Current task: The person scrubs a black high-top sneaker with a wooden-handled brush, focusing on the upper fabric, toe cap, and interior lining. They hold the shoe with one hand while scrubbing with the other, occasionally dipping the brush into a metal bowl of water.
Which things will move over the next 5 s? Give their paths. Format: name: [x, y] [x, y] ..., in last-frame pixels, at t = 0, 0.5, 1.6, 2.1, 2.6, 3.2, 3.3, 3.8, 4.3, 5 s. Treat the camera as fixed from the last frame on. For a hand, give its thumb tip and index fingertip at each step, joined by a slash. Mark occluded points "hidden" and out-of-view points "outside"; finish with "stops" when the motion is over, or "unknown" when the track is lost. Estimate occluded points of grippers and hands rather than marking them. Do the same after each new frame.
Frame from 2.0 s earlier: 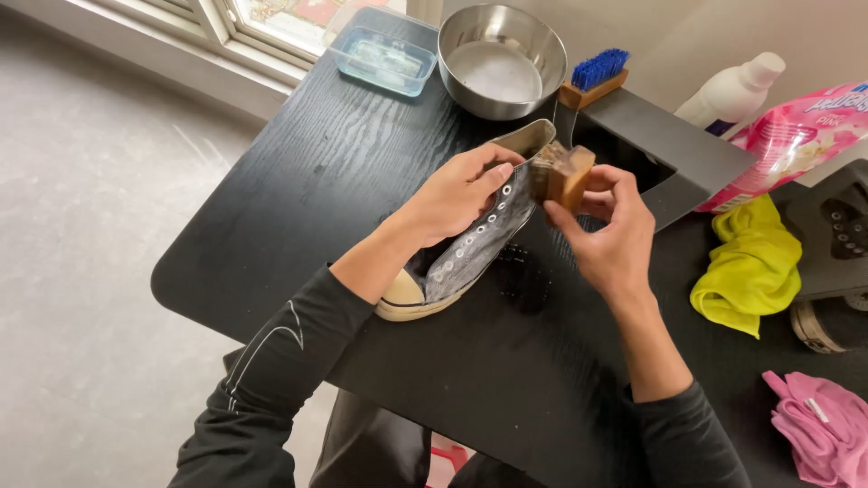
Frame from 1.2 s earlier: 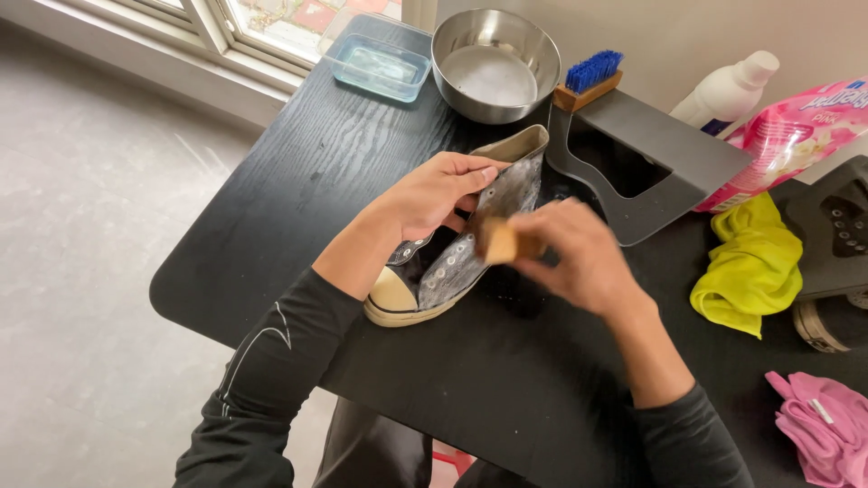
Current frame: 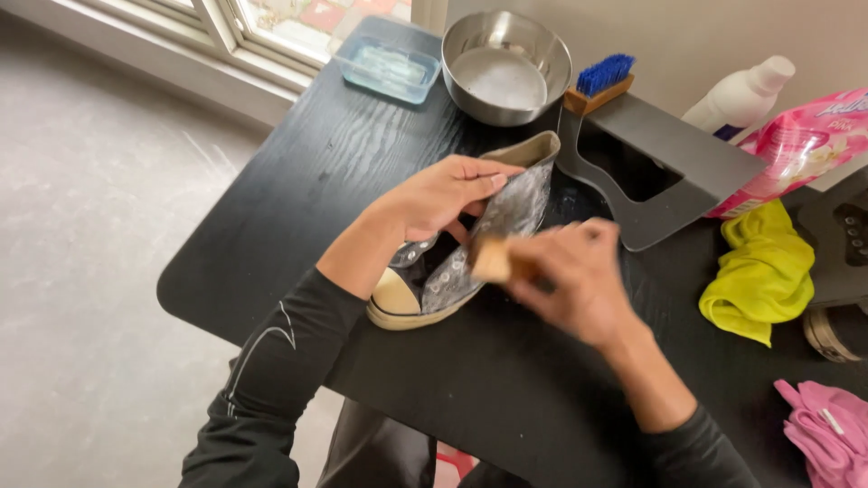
wooden brush with brown bristles: [499, 260] [536, 229] [578, 217] [566, 231] [532, 254] [578, 198] [549, 222] [574, 190] [556, 203] [561, 219]
left hand: [504, 181]/[521, 172] [496, 177]/[514, 168] [496, 192]/[511, 186] [493, 189]/[509, 184] [492, 185]/[507, 178] [494, 183]/[507, 176] [495, 184]/[507, 177] [495, 188]/[508, 180] [492, 187]/[505, 177] outside/[709, 484]
right hand: [510, 280]/[504, 247] [526, 258]/[544, 215] [567, 235]/[599, 208] [556, 253]/[587, 223] [530, 265]/[556, 242] [577, 203]/[600, 193] [547, 237]/[563, 206] [576, 192]/[581, 182] [556, 204]/[565, 195] [557, 226]/[579, 212]

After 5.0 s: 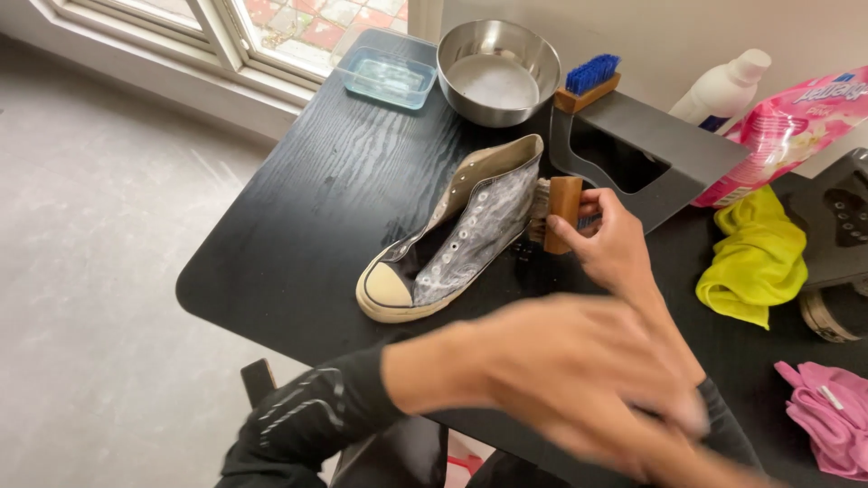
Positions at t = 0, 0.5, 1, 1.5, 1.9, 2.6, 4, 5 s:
black high-top sneaker: [457, 237] [457, 237] [457, 237] [457, 237] [455, 239] [462, 265] [458, 232] [460, 232]
wooden brush with brown bristles: [557, 213] [559, 214] [562, 211] [567, 210] [564, 222] [606, 230] [546, 220] [486, 247]
left hand: [657, 457]/[699, 442] outside outside [339, 251]/[367, 227] [348, 297]/[379, 282] [398, 233]/[418, 200] [397, 236]/[395, 220] [402, 256]/[386, 224]
right hand: [553, 219]/[575, 205] [551, 220]/[581, 198] [553, 220]/[583, 194] [560, 216]/[584, 197] [558, 229]/[580, 208] [606, 242]/[623, 216] [515, 249]/[538, 204] [455, 288]/[510, 241]

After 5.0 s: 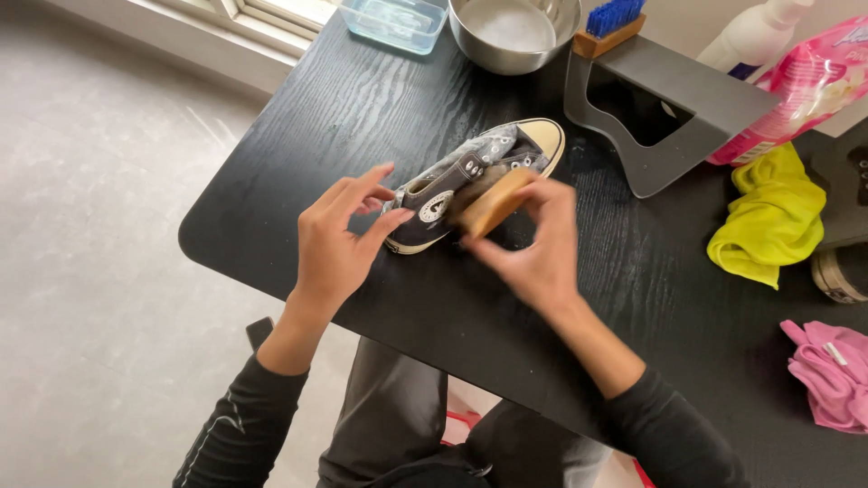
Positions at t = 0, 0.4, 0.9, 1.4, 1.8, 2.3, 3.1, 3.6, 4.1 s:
wooden brush with brown bristles: [495, 201] [478, 206] [500, 184] [484, 176] [490, 173] [463, 172] [529, 178] [551, 163] [552, 165]
left hand: [408, 207]/[392, 171] [407, 251]/[381, 203] [429, 248]/[394, 190] [428, 248]/[397, 193] stops
right hand: [462, 242]/[520, 194] [453, 248]/[503, 205] [470, 224]/[526, 192] [454, 218]/[517, 192] [460, 216]/[523, 194] [435, 216]/[499, 193] [508, 215]/[549, 191] [525, 193]/[571, 177] [524, 196]/[575, 185]

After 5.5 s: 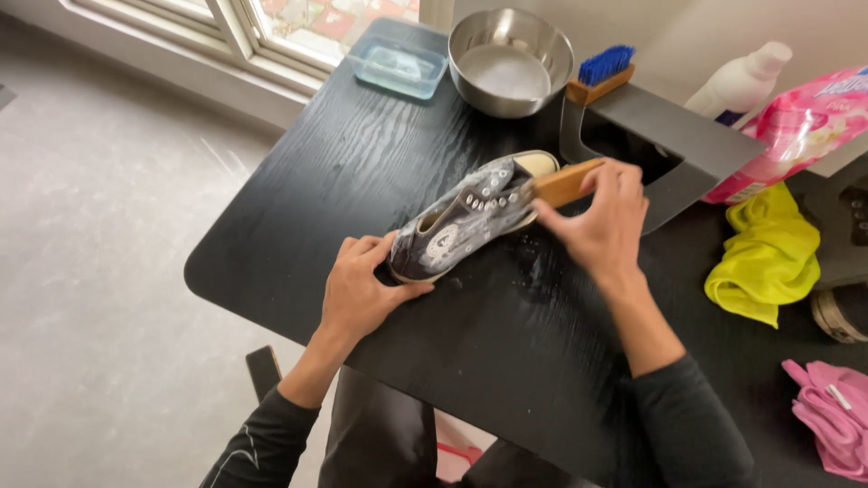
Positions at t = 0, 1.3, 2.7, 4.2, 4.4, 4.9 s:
wooden brush with brown bristles: [567, 183] [542, 201] [474, 199] [530, 194] [528, 200] [516, 199]
right hand: [537, 209]/[590, 191] [513, 228]/[565, 215] [463, 222]/[512, 209] [507, 220]/[525, 180] [527, 225]/[523, 186] [520, 217]/[526, 184]

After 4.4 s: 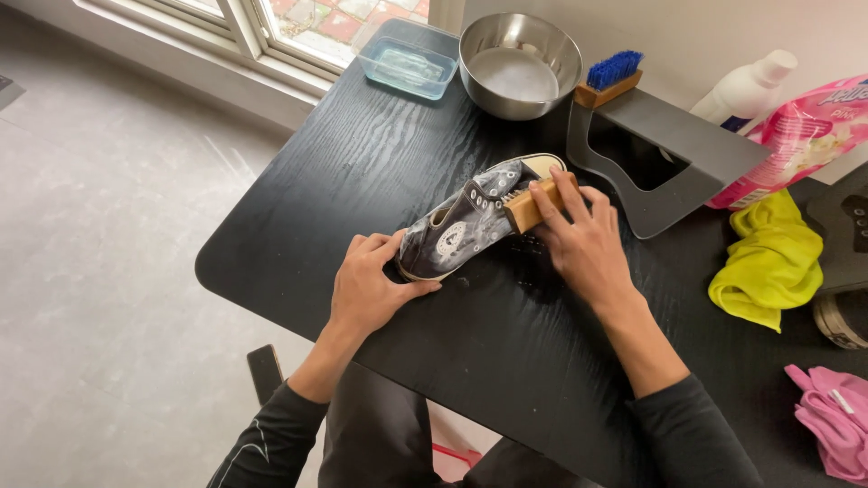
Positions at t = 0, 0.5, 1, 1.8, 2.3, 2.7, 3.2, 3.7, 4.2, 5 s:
wooden brush with brown bristles: [537, 202] [525, 201] [510, 193] [504, 208] [512, 197] [519, 202] [533, 204] [540, 204] [501, 205] [463, 275]
right hand: [535, 227]/[532, 188] [528, 219]/[536, 186] [518, 219]/[525, 178] [520, 235]/[520, 194] [514, 225]/[528, 188] [535, 225]/[531, 188] [557, 222]/[546, 188] [567, 222]/[552, 188] [512, 227]/[506, 187] [479, 283]/[473, 261]

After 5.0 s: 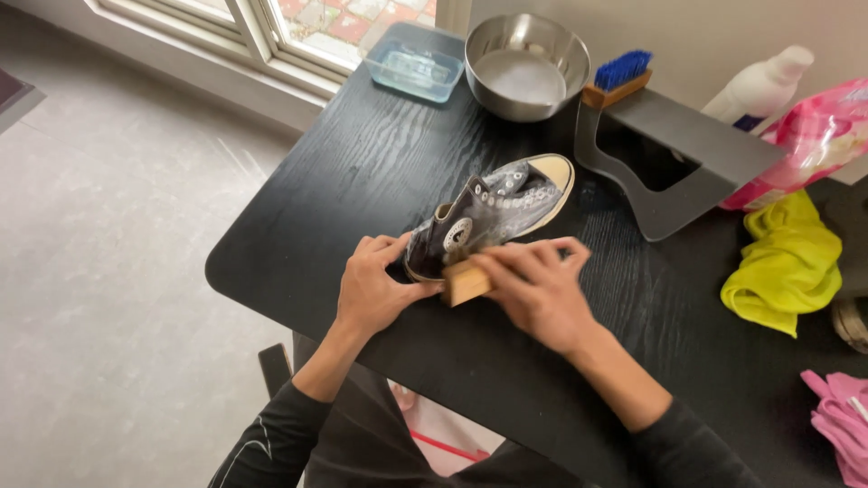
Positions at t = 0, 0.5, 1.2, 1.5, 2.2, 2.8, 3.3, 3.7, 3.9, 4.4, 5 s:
wooden brush with brown bristles: [468, 278] [465, 256] [520, 196] [503, 206] [519, 213] [507, 209] [487, 225] [508, 243] [501, 250] [497, 220] [435, 250]
right hand: [484, 286]/[477, 264] [478, 267]/[483, 242] [535, 219]/[529, 182] [516, 230]/[511, 187] [540, 231]/[529, 194] [527, 229]/[518, 191] [500, 246]/[493, 209] [536, 247]/[529, 225] [524, 255]/[515, 234] [506, 240]/[511, 205] [449, 267]/[448, 234]

